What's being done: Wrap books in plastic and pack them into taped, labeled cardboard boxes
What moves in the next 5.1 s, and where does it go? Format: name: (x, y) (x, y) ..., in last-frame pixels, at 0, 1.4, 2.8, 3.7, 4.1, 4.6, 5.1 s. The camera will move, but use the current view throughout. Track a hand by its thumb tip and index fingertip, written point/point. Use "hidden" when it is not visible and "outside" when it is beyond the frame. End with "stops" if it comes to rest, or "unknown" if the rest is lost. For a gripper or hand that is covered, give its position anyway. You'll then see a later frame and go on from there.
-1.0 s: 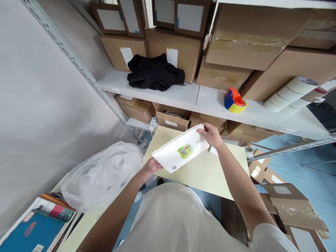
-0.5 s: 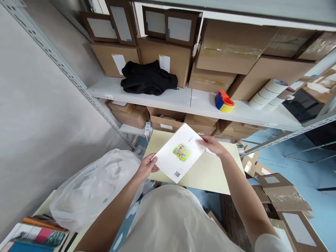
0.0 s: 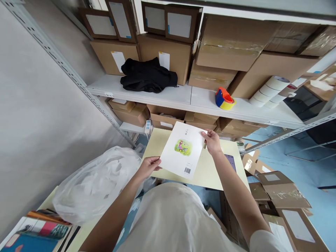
white and green picture book: (183, 150) (185, 145) (168, 152) (160, 140) stops
left hand: (163, 161)/(164, 160) (170, 162)/(170, 155) (154, 164)/(156, 156) (149, 150)/(151, 145) (149, 150)/(151, 144) (150, 154)/(150, 146) (193, 138)/(193, 133)
right hand: (202, 132)/(204, 131) (192, 129)/(191, 129) (176, 161)/(181, 154) (169, 148)/(171, 144) (167, 152)/(168, 146) (167, 160)/(171, 152) (215, 132)/(213, 131)

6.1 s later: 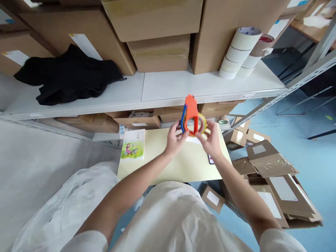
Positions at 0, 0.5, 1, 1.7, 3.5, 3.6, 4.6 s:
orange and blue tape dispenser: (192, 119) (189, 154) (228, 186) stops
left hand: (189, 131)/(182, 120) (189, 167)/(186, 157) (187, 169)/(183, 160) (143, 188)/(142, 182) outside unknown
right hand: (196, 133)/(203, 121) (193, 166)/(197, 158) (205, 160)/(210, 156) (168, 165)/(169, 158) outside outside outside

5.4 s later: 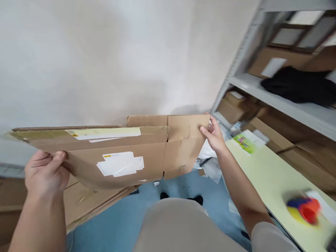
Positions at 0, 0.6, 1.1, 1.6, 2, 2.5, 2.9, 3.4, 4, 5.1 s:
cardboard box with white labels: (126, 153) (294, 170) (310, 156) outside (310, 155) (307, 157) (301, 153) (292, 151) (296, 155) (287, 160)
left hand: (75, 151)/(60, 155) (241, 145)/(232, 111) (280, 135)/(277, 124) (320, 117)/(309, 115) (282, 134)/(276, 133) (280, 143)/(276, 144) (282, 138)/(275, 138) (264, 124)/(256, 126) unknown
right hand: (202, 127)/(203, 113) outside outside outside outside outside outside outside outside (335, 189)/(330, 180)

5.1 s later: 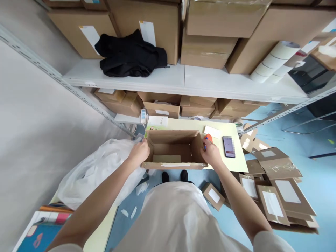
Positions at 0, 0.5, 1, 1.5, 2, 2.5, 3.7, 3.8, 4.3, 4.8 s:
left hand: (147, 147)/(147, 144) (152, 146)/(149, 141) (155, 155)/(158, 149) (143, 158)/(153, 152) (152, 156)/(145, 142) (157, 155)/(148, 143) unknown
right hand: (202, 147)/(200, 141) (193, 163)/(198, 136) (198, 162)/(193, 151) (199, 160)/(195, 158) (196, 144)/(206, 130) (191, 150)/(194, 141) (191, 149)/(195, 140) (191, 148)/(195, 139) (192, 145)/(196, 136) (197, 145)/(198, 138)

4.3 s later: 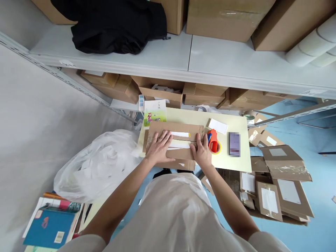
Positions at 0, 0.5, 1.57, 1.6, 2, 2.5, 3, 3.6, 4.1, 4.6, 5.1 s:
orange and blue tape dispenser: (213, 141) (213, 141) (217, 142) (218, 141) (207, 139) (184, 144) (182, 145) (190, 144) (189, 144) (213, 147) (221, 154)
cardboard box with white labels: (175, 143) (174, 143) (176, 146) (176, 146) (174, 151) (169, 152) (167, 152) (167, 152) (170, 149) (177, 150) (178, 150)
left hand: (174, 159)/(173, 135) (174, 149)/(172, 139) (175, 152)/(175, 141) (175, 152)/(175, 141) (174, 156)/(175, 144) (165, 145)/(169, 139) (168, 138)/(165, 143) (148, 135)/(148, 140) (152, 143)/(148, 132) (165, 154)/(158, 132) (197, 164)/(190, 139)
right hand: (192, 145)/(198, 133) (198, 145)/(200, 136) (215, 147)/(216, 149) (216, 147)/(217, 149) (217, 140)/(220, 150) (189, 140)/(192, 145) (186, 141)/(191, 145) (189, 140)/(197, 143) (190, 139)/(199, 146) (211, 145)/(221, 150) (220, 150)/(228, 155)

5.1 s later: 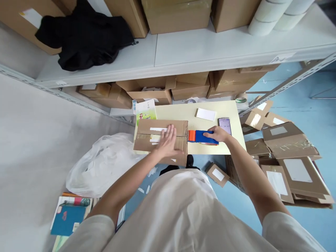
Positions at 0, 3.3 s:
cardboard box with white labels: (161, 139) (165, 132)
left hand: (183, 151)/(175, 129) (135, 140)/(136, 130)
right hand: (202, 134)/(212, 138) (201, 142)/(201, 129)

